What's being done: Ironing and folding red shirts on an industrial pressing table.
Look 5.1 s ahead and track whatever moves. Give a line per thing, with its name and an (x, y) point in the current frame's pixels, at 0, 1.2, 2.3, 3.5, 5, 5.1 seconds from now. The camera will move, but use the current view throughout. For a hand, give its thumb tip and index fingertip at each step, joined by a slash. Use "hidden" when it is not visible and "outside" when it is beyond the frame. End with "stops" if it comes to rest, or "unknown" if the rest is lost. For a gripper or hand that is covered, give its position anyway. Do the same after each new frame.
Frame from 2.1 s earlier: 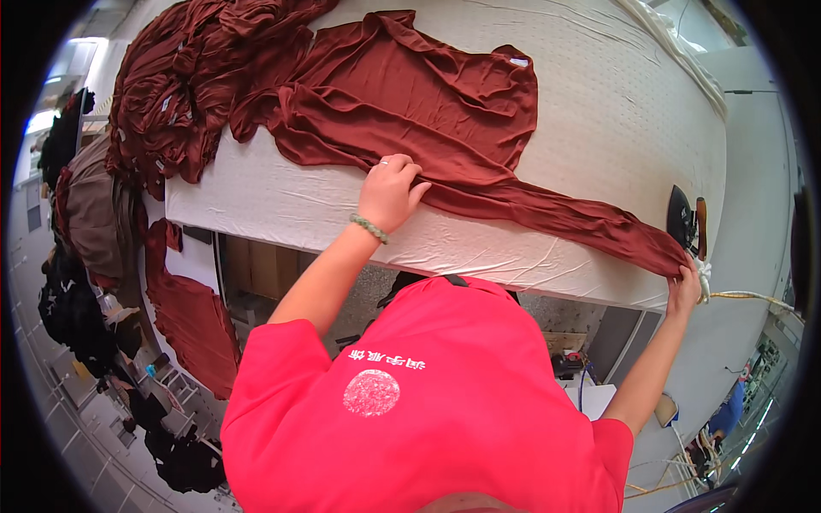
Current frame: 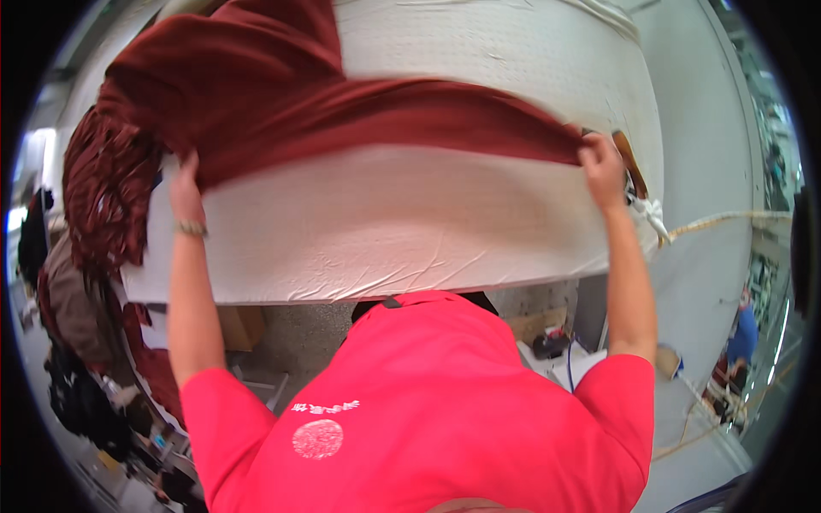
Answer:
dark red long-sleeved shirt: (269, 96) (292, 163) (296, 180) (294, 125) (287, 124) (287, 122)
left hand: (184, 171)/(180, 159) (225, 235)/(229, 233) (241, 250)/(238, 241) (356, 180)/(351, 172) (348, 165)/(340, 164) (347, 162)/(338, 162)
right hand: (583, 144)/(581, 133) (568, 195)/(560, 187) (564, 210)/(555, 202) (555, 208)/(559, 205) (556, 180)/(561, 181) (556, 179)/(561, 180)

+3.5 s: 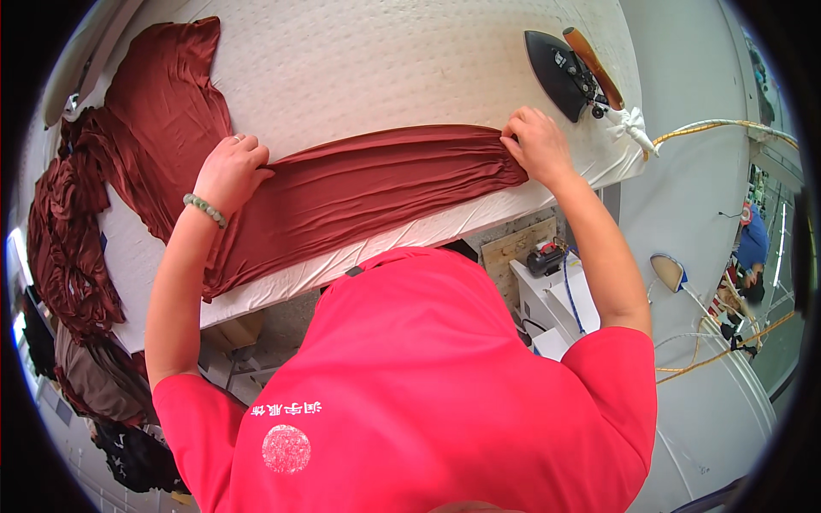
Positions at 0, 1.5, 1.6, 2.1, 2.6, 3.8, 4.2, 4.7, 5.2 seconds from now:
dark red long-sleeved shirt: (186, 141) (183, 140) (182, 138) (180, 131) (214, 191) (232, 193) (235, 193) (259, 189) (247, 201)
black steam iron with wooden handle: (567, 74) (567, 74) (567, 74) (567, 74) (567, 74) (470, 60) (478, 78) (428, 95) (288, 135)
left hand: (267, 169)/(258, 163) (256, 156)/(248, 157) (255, 152)/(246, 155) (258, 141)/(252, 142) (434, 145)/(454, 122) (506, 133)/(504, 105) (430, 142)/(428, 125) (245, 137)/(235, 138) (214, 160)/(199, 155)
right hand: (508, 135)/(513, 132) (504, 102)/(511, 103) (504, 101)/(511, 102) (503, 99)/(512, 100) (480, 99)/(478, 97) (491, 41)/(485, 23) (505, 75)/(466, 55) (460, 87)/(429, 61) (305, 116)/(305, 86)

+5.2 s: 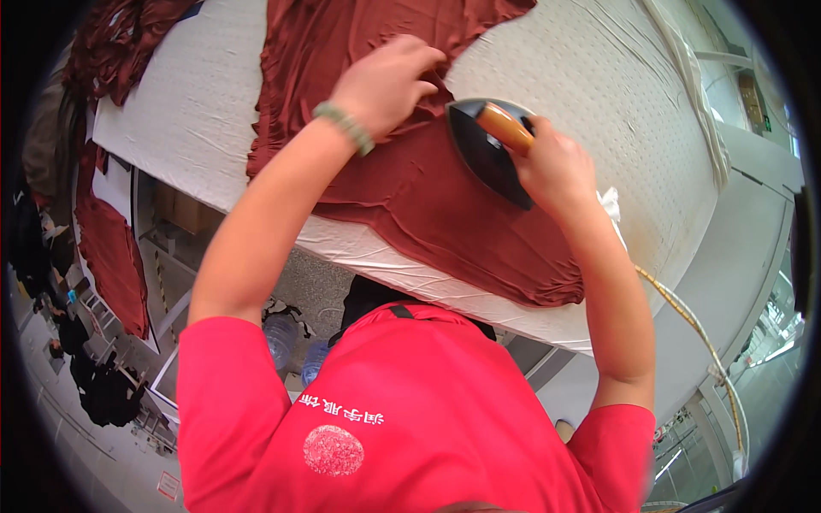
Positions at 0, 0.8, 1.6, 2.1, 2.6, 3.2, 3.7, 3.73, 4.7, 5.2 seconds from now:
dark red long-sleeved shirt: (404, 147) (373, 124) (415, 45) (430, 131) (436, 128) (425, 158) (395, 171) (383, 165) (421, 163) (412, 143)
black steam iron with wooden handle: (494, 147) (543, 186) (632, 254) (632, 254) (632, 254) (632, 254) (632, 254) (632, 254) (616, 235) (387, 208)
left hand: (421, 83)/(414, 62) (247, 147)/(255, 145) outside (306, 150)/(302, 160) (328, 173)/(318, 177) (313, 184)/(319, 188) (319, 191)/(317, 208) (319, 192)/(318, 208) (307, 189)/(313, 196) (309, 206)/(311, 203)
right hand: (518, 151)/(535, 131) (554, 191)/(566, 178) (668, 243)/(660, 235) (608, 300)/(607, 301) (604, 298)/(604, 295) (583, 243)/(594, 224) (379, 126)/(386, 78) (376, 125)/(384, 77) (620, 241)/(630, 235) (414, 230)/(426, 203)

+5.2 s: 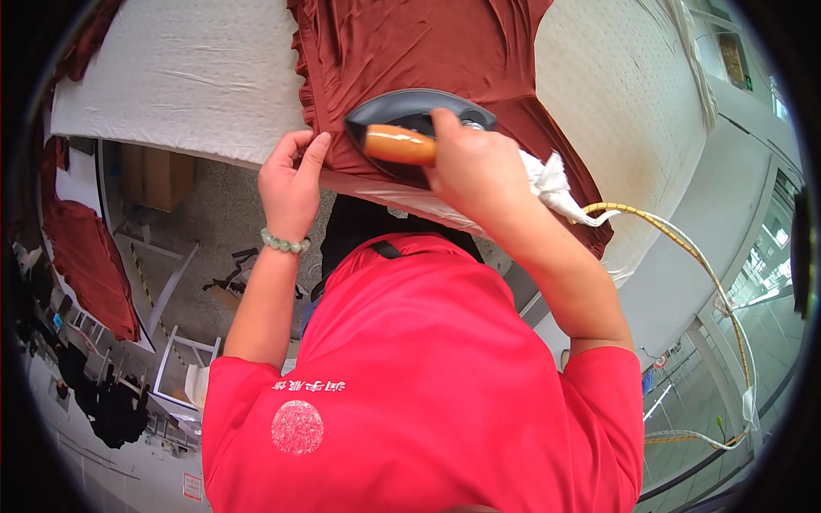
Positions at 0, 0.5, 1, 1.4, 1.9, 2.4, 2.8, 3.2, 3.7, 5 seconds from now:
dark red long-sleeved shirt: (430, 64) (434, 68) (447, 95) (494, 77) (247, 44) (223, 256) hidden outside (454, 69) (471, 44)
black steam iron with wooden handle: (413, 131) (411, 136) (617, 132) (633, 148) (633, 148) (633, 148) (633, 148) (633, 148) (633, 148) (619, 104)
left hand: (321, 138)/(321, 137) (309, 147)/(311, 143) (304, 137)/(310, 136) outside unknown
right hand: (446, 152)/(455, 123) (445, 164)/(459, 131) (627, 127)/(636, 133) (576, 235)/(584, 219) (556, 226)/(559, 220) (385, 127)/(369, 79) (326, 112)/(318, 69) (583, 240)/(578, 228) (596, 233)/(594, 224) (631, 114)/(639, 108)

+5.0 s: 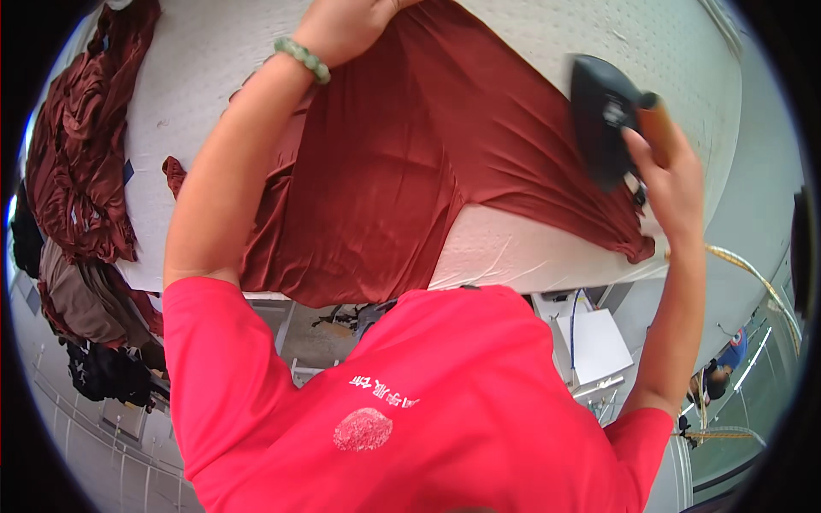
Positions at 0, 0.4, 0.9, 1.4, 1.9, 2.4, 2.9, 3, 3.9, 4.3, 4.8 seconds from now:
dark red long-sleeved shirt: (398, 160) (369, 148) (399, 159) (395, 144) (419, 138) (453, 135) (404, 139) (387, 137) (346, 129) (378, 128) (435, 192)
black steam iron with wooden handle: (609, 118) (452, 157) (640, 94) (642, 103) stops
left hand: outside outside outside outside (467, 18)/outside (502, 39)/(498, 32) (464, 211)/(454, 195) (460, 190)/(453, 178) (530, 108)/(531, 87) (568, 129)/(576, 115) (562, 244)/(549, 213)
right hand: (624, 133)/(638, 112) (468, 188)/(473, 155) (660, 88)/(674, 89) (457, 217)/(454, 188) (640, 234)/(650, 238) (660, 244)/(651, 246) (670, 241)/(658, 229) (672, 239)/(660, 226) (641, 246)/(635, 242) (645, 257)/(641, 253) (668, 213)/(696, 198)

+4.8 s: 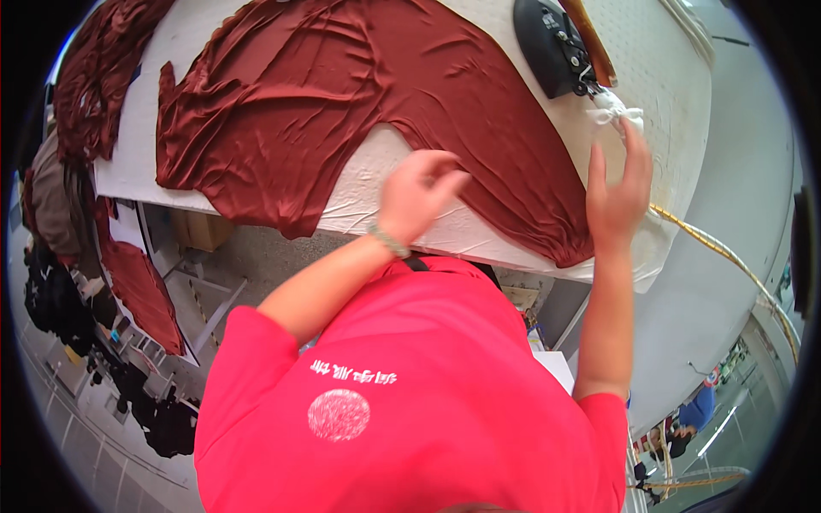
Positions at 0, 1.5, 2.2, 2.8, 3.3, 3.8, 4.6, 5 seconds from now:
dark red long-sleeved shirt: (333, 103) (304, 98) (251, 100) (276, 281) (361, 101) hidden (257, 87) (294, 70)
black steam iron with wooden handle: (557, 46) (453, 7) (640, 138) (642, 128) stops
left hand: (466, 179)/(454, 148) (279, 29)/(276, 28) (559, 76)/(545, 72) outside (126, 450)/(121, 441) unknown
right hand: (596, 145)/(625, 119) (479, 5)/outside (654, 117)/(667, 123) (279, 77)/(278, 80) (665, 16)/outside unknown

